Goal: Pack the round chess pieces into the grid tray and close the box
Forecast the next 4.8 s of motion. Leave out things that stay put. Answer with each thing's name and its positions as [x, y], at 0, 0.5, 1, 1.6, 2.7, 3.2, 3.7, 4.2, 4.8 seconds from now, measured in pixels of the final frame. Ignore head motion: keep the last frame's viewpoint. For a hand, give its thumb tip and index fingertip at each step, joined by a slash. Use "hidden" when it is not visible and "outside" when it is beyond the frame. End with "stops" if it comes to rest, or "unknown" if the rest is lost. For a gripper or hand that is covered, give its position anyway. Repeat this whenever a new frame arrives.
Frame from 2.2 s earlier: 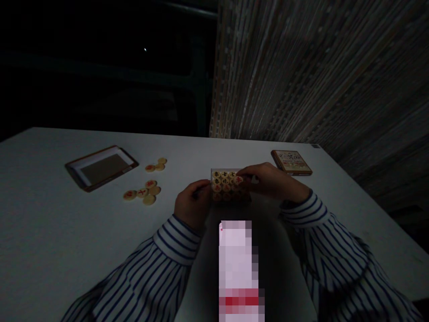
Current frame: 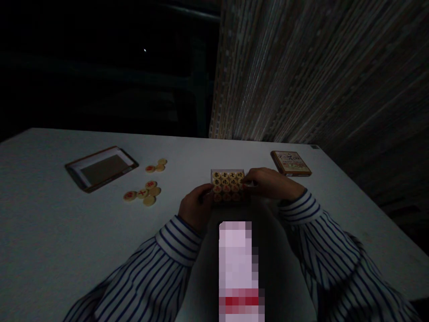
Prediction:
right hand: [246, 189]/[243, 185] [246, 189]/[243, 186] [246, 189]/[244, 188] [249, 190]/[244, 189] [249, 200]/[242, 197] [249, 199]/[240, 194] [246, 194]/[237, 188] [244, 191]/[235, 187] [244, 188]/[237, 185]

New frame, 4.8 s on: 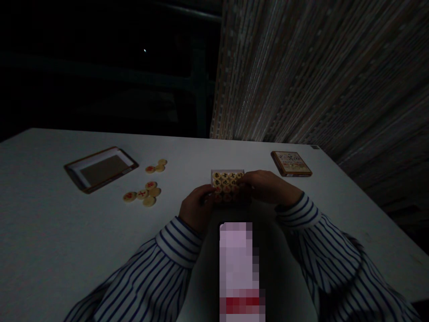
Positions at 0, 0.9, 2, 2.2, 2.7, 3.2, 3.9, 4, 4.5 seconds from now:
left hand: [214, 196]/[216, 189] [213, 196]/[214, 190] [212, 197]/[214, 189] [212, 194]/[212, 189] [194, 189]/[194, 188] [153, 189]/[154, 191] [95, 178]/[101, 174] [90, 176]/[95, 170] [111, 181]/[117, 176]
right hand: [245, 189]/[238, 186] [250, 182]/[245, 179] [249, 183]/[242, 181] [251, 181]/[245, 179] [251, 169]/[247, 172] [236, 169]/[239, 174] [218, 165]/[215, 165] [214, 165]/[209, 164] [201, 158]/[198, 159]

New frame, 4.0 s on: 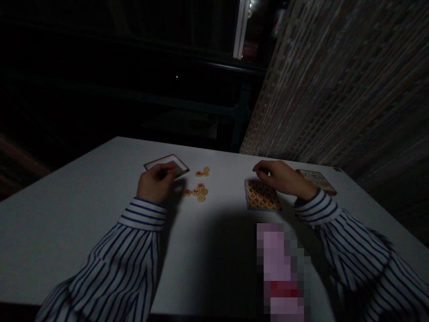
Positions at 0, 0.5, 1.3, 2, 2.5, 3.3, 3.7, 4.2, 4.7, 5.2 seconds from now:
round wooden chess piece with red character: [206, 174] [206, 174] [206, 174] [205, 173] [201, 167] [189, 179] [189, 181] [190, 181] hidden hidden
left hand: [175, 171]/[175, 168] [180, 177]/[181, 175] [190, 173]/[194, 171] [190, 173]/[194, 170] [197, 173]/[197, 166] [191, 179]/[191, 178] [191, 180]/[192, 185] [190, 179]/[191, 175] [189, 173]/[190, 169] [200, 171]/[200, 164]
right hand: [259, 173]/[253, 172] [248, 167]/[244, 167] [208, 176]/[205, 173] [204, 175]/[204, 175] [202, 166]/[197, 168] [207, 166]/[204, 168] [212, 169]/[209, 170] [207, 173]/[204, 168] [204, 166]/[203, 169] [209, 160]/[205, 164]

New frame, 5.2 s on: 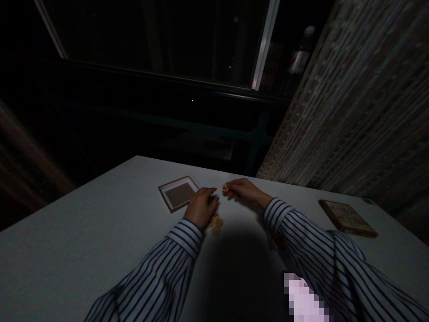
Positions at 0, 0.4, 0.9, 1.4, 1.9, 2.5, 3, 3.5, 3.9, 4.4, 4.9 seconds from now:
round wooden chess piece with red character: [219, 224] [219, 224] [219, 224] [219, 224] [219, 224] [219, 225] [218, 216] [227, 211] [227, 214] [233, 217] [231, 221]
left hand: [217, 198]/[217, 189] [225, 193]/[225, 188] [227, 197]/[223, 198] [227, 194]/[220, 193] [208, 208]/[209, 205] [206, 209]/[208, 206] [212, 212]/[214, 206] [228, 219]/[228, 208] [229, 219]/[230, 212] [221, 218]/[219, 210] [220, 218]/[218, 210]
right hand: [227, 186]/[223, 190] [226, 189]/[222, 193] [240, 192]/[237, 195] [244, 196]/[238, 194] [226, 226]/[216, 222] [224, 229]/[217, 225] [224, 215]/[220, 214] [229, 208]/[226, 211] [229, 212]/[225, 213] [233, 217]/[229, 214] [233, 221]/[226, 218]

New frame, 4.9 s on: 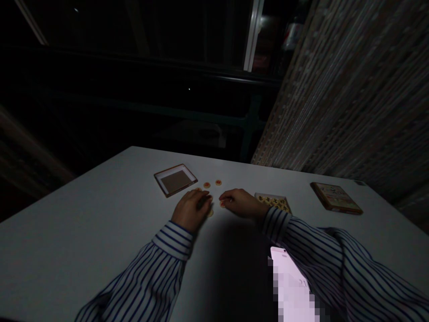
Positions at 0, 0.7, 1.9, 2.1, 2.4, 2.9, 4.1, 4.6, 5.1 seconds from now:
round wooden chess piece with red character: [210, 212] [208, 212] [203, 201] [199, 196] [195, 196] [190, 197] [200, 198] [220, 201] [248, 194]
left hand: [210, 200]/[209, 194] [210, 213]/[206, 205] [208, 203]/[203, 200] [200, 198]/[200, 192] [194, 197]/[194, 189] [196, 198]/[192, 192] [204, 203]/[204, 194] [225, 207]/[220, 196] [253, 199]/[246, 189]
right hand: [223, 203]/[218, 201] [224, 205]/[222, 198] [226, 215]/[221, 207] [227, 213]/[222, 205] [229, 209]/[223, 201] [228, 221]/[222, 210] [234, 225]/[227, 214] [258, 210]/[251, 199] [279, 203]/[270, 199]

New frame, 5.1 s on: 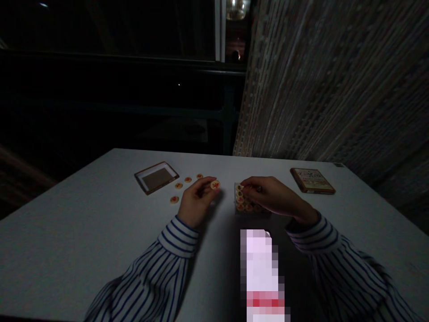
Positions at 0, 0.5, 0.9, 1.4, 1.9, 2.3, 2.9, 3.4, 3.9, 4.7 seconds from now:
round wooden chess piece with red character: [215, 185] [238, 179] [244, 183] [247, 185] [246, 187] [246, 186] [260, 182] [263, 189] stops
left hand: [221, 189]/[216, 180] [245, 183]/[239, 175] [247, 183]/[243, 179] [247, 186]/[246, 184] [244, 186]/[243, 184] [245, 186]/[244, 184] [235, 187]/[233, 186] [234, 190]/[233, 190] stops
right hand: [245, 190]/[240, 188] [259, 185]/[256, 185] [258, 185]/[253, 186] [251, 186]/[246, 185] [248, 191]/[244, 185] [248, 193]/[243, 185] [264, 187]/[258, 182] [265, 192]/[261, 188] stops

